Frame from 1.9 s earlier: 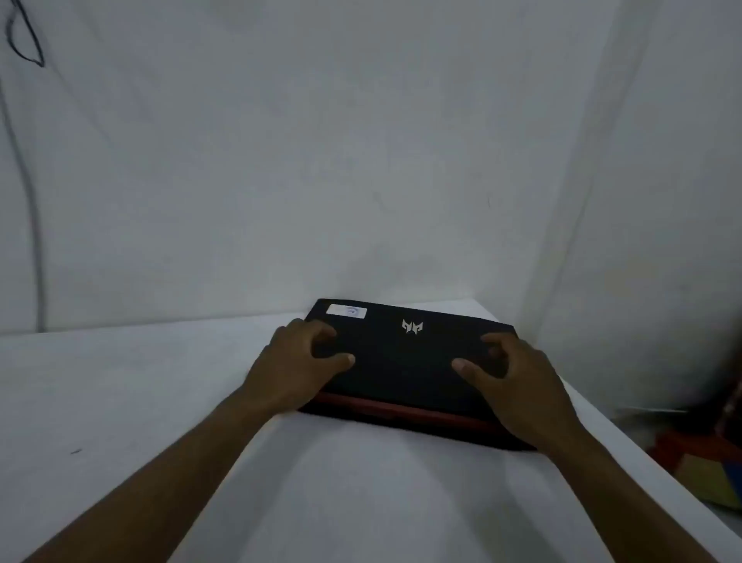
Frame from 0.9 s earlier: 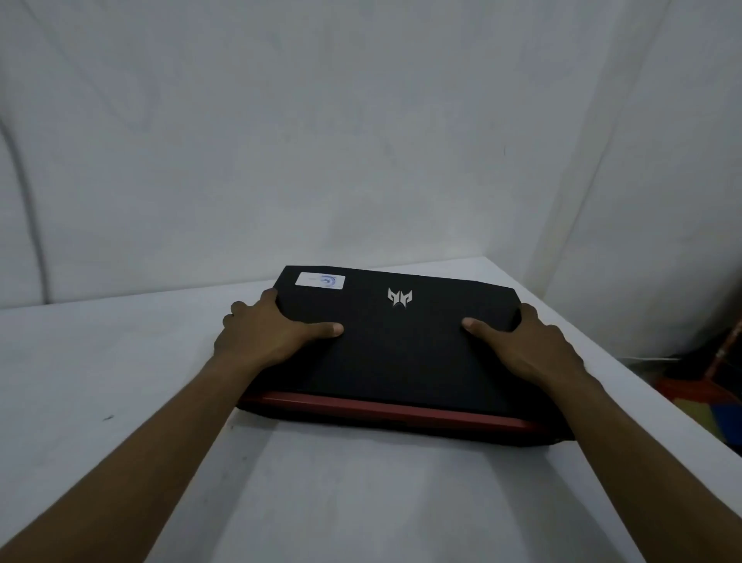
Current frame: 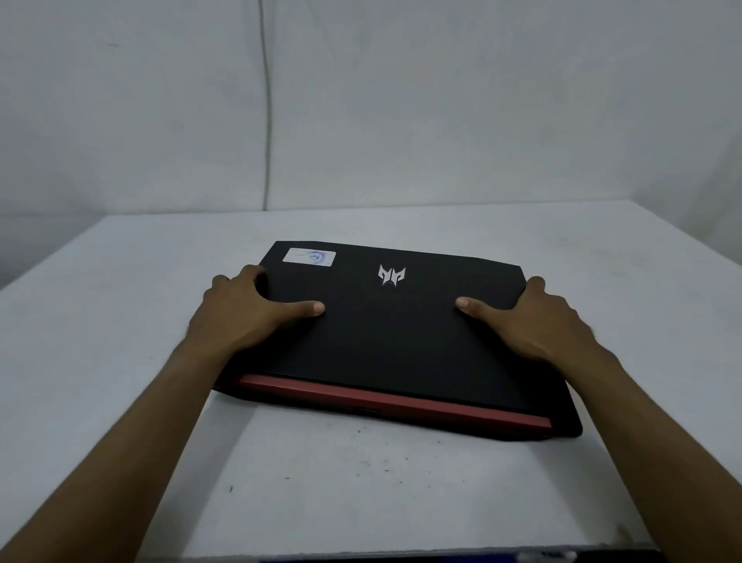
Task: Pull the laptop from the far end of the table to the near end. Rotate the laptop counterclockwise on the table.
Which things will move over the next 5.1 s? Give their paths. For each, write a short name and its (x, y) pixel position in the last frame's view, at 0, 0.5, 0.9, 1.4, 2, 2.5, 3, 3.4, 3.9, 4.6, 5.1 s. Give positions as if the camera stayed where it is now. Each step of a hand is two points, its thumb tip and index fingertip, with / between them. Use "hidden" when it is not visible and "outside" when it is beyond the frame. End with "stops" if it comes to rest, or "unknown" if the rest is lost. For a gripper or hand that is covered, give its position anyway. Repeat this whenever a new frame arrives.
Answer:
black laptop with red hinge: (392, 330) (366, 327) (362, 330) (370, 319) (368, 318) (363, 331) (364, 332) (368, 329) (366, 333) (367, 333) (390, 342)
left hand: (325, 302)/(272, 279) (295, 307)/(245, 289) (310, 336)/(270, 302) (313, 313)/(292, 294) (288, 269)/(252, 265) (302, 286)/(264, 260) (319, 284)/(288, 250) (311, 273)/(295, 251) (310, 308)/(291, 276) (307, 310)/(295, 272) (308, 313)/(305, 284)
right hand: (461, 295)/(521, 292) (429, 289)/(485, 288) (427, 280)/(464, 269) (437, 281)/(474, 255) (447, 280)/(507, 294) (429, 307)/(495, 309) (421, 304)/(482, 299) (420, 298)/(473, 309) (353, 265)/(368, 230) (323, 248)/(334, 225) (366, 247)/(388, 230)

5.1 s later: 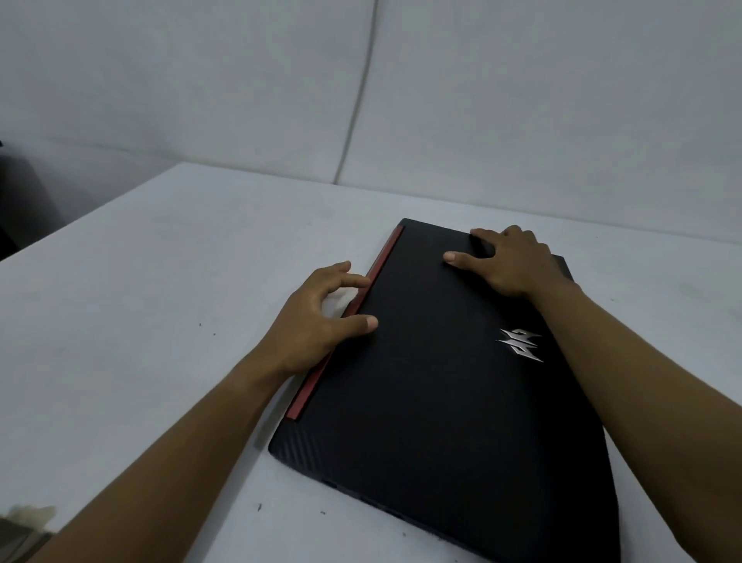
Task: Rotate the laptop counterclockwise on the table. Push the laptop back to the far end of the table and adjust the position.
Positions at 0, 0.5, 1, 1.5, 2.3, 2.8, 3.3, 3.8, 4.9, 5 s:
black laptop with red hinge: (454, 367) (480, 391) (487, 394) (453, 365) (449, 392) (448, 393) (442, 401) (437, 406) (424, 407) (419, 413)
left hand: (377, 321)/(375, 282) (382, 341)/(378, 314) (356, 335)/(356, 323) (312, 261)/(323, 268) (328, 287)/(332, 274) (334, 296)/(337, 275) (333, 297)/(335, 274) (332, 301)/(336, 278) (559, 362)/(498, 326) (558, 368)/(499, 329)
right hand: (448, 251)/(472, 234) (528, 277)/(569, 292) (535, 283)/(582, 289) (546, 291)/(608, 308) (572, 338)/(620, 364) (559, 323)/(572, 292) (564, 328)/(588, 315) (568, 338)/(596, 330) (576, 343)/(601, 346) (580, 344)/(604, 351)

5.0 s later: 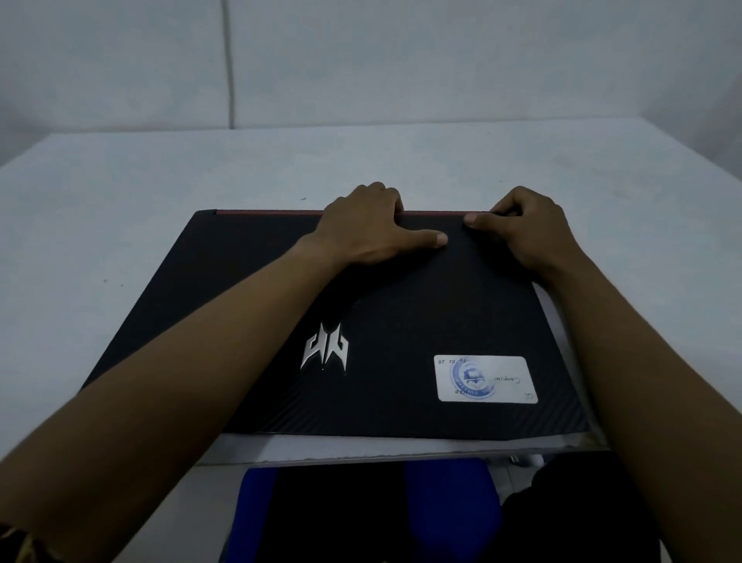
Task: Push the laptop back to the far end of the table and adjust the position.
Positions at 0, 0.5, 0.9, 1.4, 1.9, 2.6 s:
left hand: (443, 235)/(399, 220) (440, 236)/(400, 219) (343, 219)/(295, 226) (329, 220)/(283, 232) (325, 222)/(281, 235) (325, 224)/(281, 239)

